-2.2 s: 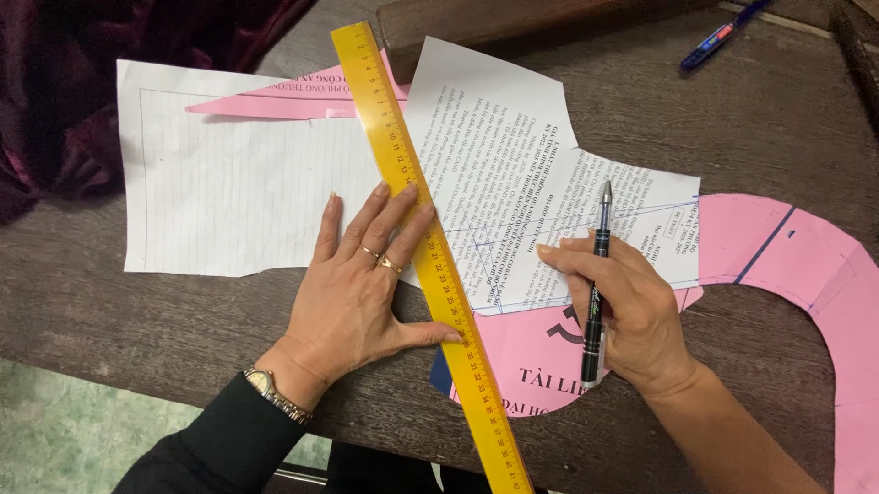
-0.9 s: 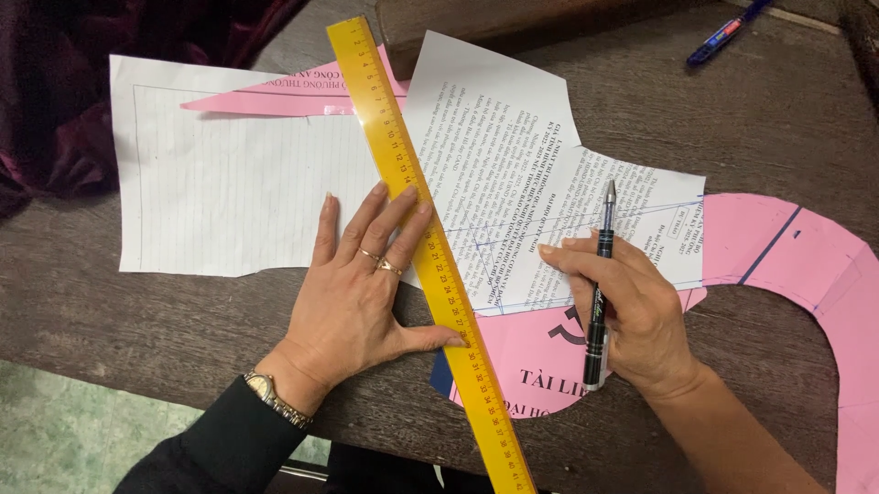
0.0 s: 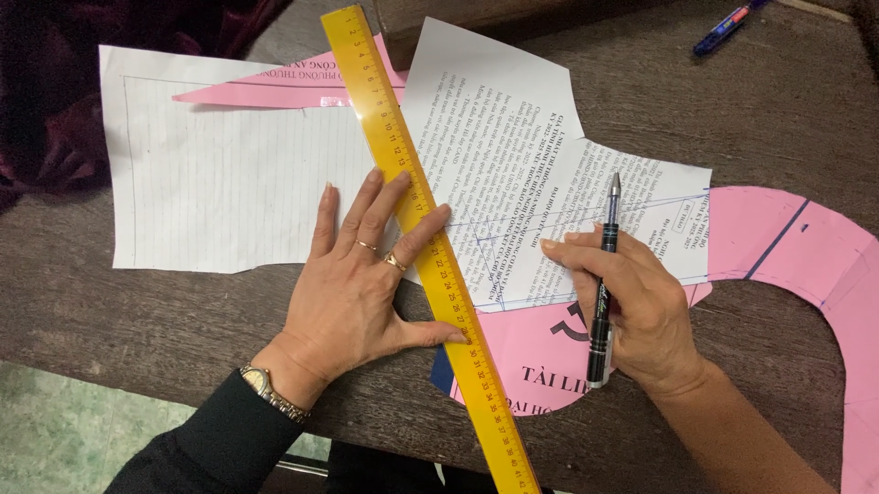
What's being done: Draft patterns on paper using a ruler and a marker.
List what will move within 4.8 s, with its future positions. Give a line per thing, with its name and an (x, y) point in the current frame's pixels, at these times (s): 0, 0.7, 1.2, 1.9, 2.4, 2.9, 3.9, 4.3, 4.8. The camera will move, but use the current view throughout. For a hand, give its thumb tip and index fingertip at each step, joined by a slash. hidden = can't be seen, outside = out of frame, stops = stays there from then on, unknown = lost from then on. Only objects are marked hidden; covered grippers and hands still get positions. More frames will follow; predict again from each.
black and silver pen: (606, 281) (606, 280) (607, 282) (607, 280) (607, 281) (607, 280) (601, 291) (561, 378) (559, 391)
left hand: (465, 342)/(444, 208) (465, 341)/(445, 209) (466, 341)/(445, 210) (465, 340)/(443, 207) (464, 341)/(443, 208) (464, 340)/(445, 208) (457, 329)/(445, 268) stops
right hand: (573, 270)/(556, 247) (575, 267)/(557, 248) (575, 267)/(556, 248) (575, 267)/(556, 248) (575, 268)/(557, 247) (574, 267)/(558, 248) (568, 280)/(554, 256) (517, 358)/(497, 325) (509, 366)/(494, 343)

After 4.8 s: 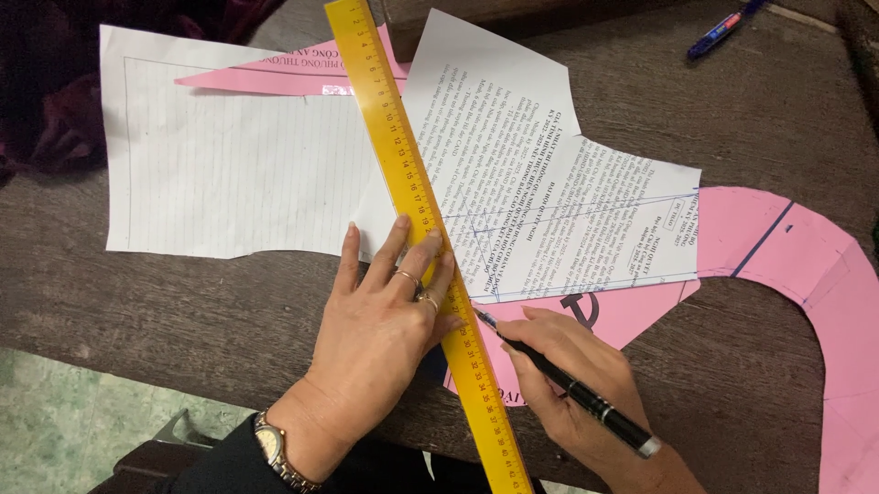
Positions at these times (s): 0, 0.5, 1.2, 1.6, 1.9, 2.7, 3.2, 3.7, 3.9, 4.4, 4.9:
yellow ruler: (433, 258) (433, 257) (444, 302) (421, 282) (380, 284) (402, 290) (290, 283) (36, 83) (2, 77) outside outside
black and silver pen: (563, 379) (568, 383) (621, 362) (603, 344) (580, 348) (574, 336) (609, 357) (655, 347) (653, 340) (678, 320) (678, 302)
white paper pattern piece with printed text: (529, 178) (529, 178) (529, 178) (529, 178) (529, 178) (529, 178) (529, 178) (529, 178) (529, 178) (407, 198) outside
left hand: (457, 316)/(447, 256) (458, 317)/(448, 256) (448, 325)/(437, 263) (418, 304)/(437, 259) (398, 264)/(417, 248) (388, 258)/(421, 238) (344, 264)/(314, 247) (116, 106)/(120, 121) (161, 118)/(130, 90) (326, 119)/(308, 105) outside
right hand: (515, 354)/(500, 331) (514, 351)/(499, 337) (597, 340)/(611, 309) (593, 332)/(595, 298) (568, 331)/(573, 301) (566, 318)/(560, 296) (601, 324)/(596, 294) (643, 328)/(640, 302) (636, 320)/(636, 294) (659, 299)/(661, 272) (656, 284)/(663, 254)

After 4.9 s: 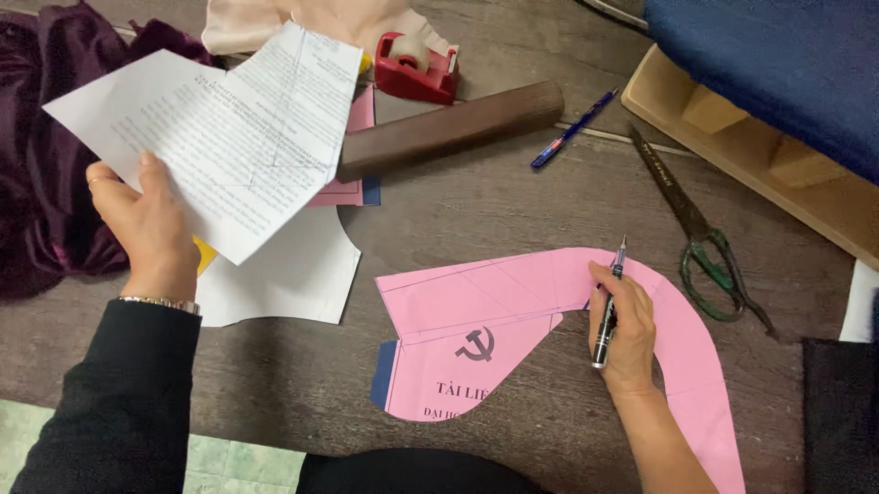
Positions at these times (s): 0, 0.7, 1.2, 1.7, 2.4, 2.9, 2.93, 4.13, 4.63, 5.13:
yellow ruler: (203, 255) (203, 255) (203, 255) (203, 255) (203, 255) (203, 255) (203, 255) (208, 250) (163, 216) (100, 169)
black and silver pen: (611, 302) (609, 302) (610, 304) (611, 302) (610, 301) (608, 304) (608, 303) (609, 308) (614, 308) (630, 308)
white paper pattern piece with printed text: (227, 137) (244, 142) stops
left hand: (145, 158)/(134, 164) (317, 268)/(306, 238) (373, 306)/(381, 299) (373, 303)/(382, 296) (373, 303)/(382, 295) (372, 303)/(380, 296) (372, 303)/(380, 296) (216, 273)/(181, 254) unknown
right hand: (596, 291)/(596, 270) (593, 288)/(592, 275) (594, 288)/(592, 276) (594, 287)/(593, 275) (594, 286)/(593, 274) (593, 288)/(591, 275) (593, 288)/(591, 275) (594, 295)/(592, 278) (597, 292)/(595, 279) (617, 293)/(611, 278)

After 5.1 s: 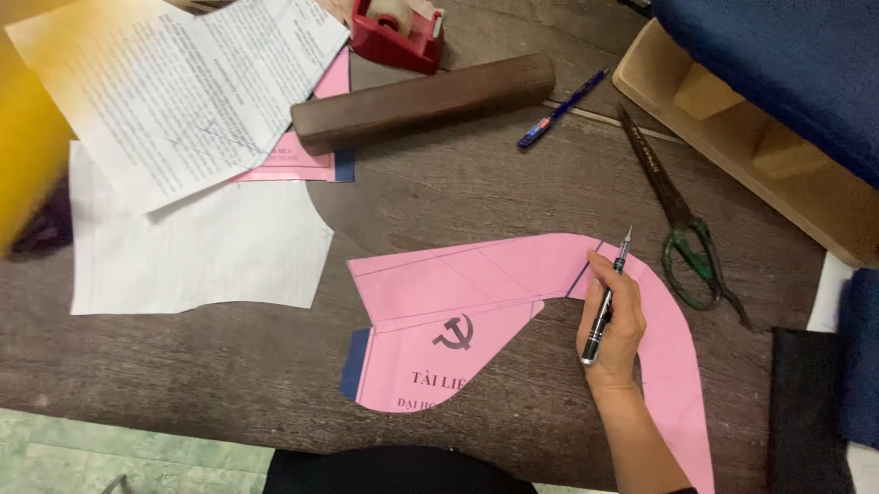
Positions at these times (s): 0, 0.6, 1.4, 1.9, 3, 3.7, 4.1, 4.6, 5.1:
yellow ruler: (25, 130) (324, 357) (331, 356) (334, 353) (328, 357) (321, 358) (323, 356) (325, 357) (331, 355)
black and silver pen: (608, 296) (572, 324) (574, 322) (576, 323) (588, 314) (565, 331) (566, 327) stops
left hand: (122, 379)/(121, 374) (301, 362)/(285, 354) (374, 366)/(366, 342) stops
right hand: (596, 281)/(591, 266) (524, 334)/(550, 291) (527, 335)/(551, 296) (529, 334)/(553, 295) (555, 308)/(567, 292) (525, 337)/(540, 308) (528, 333)/(542, 305) stops

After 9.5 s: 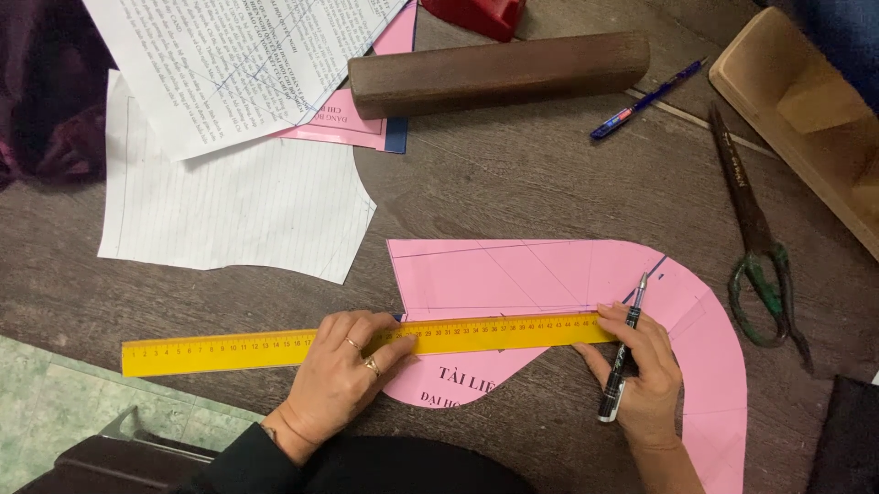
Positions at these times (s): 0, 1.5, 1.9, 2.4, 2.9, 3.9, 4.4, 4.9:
yellow ruler: (374, 343) (369, 333) (382, 327) (382, 325) (384, 325) (366, 327) (355, 329) (351, 332)
black and silver pen: (625, 347) (624, 339) (658, 310) (537, 292) (489, 283) (589, 278) (661, 283) (561, 294)
left hand: (398, 351)/(407, 336) (490, 356)/(536, 313) (496, 347)/(539, 309) (486, 345)/(461, 320) (484, 346)/(460, 318) (494, 346)/(535, 306) (491, 352)/(534, 307) (483, 350)/(483, 322)
right hand: (577, 344)/(601, 319) (578, 335)/(601, 312) (629, 288)/(624, 266) (504, 294)/(489, 289) (455, 294)/(446, 291) (551, 286)/(544, 284) (616, 287)/(606, 283) (522, 301)/(513, 298)

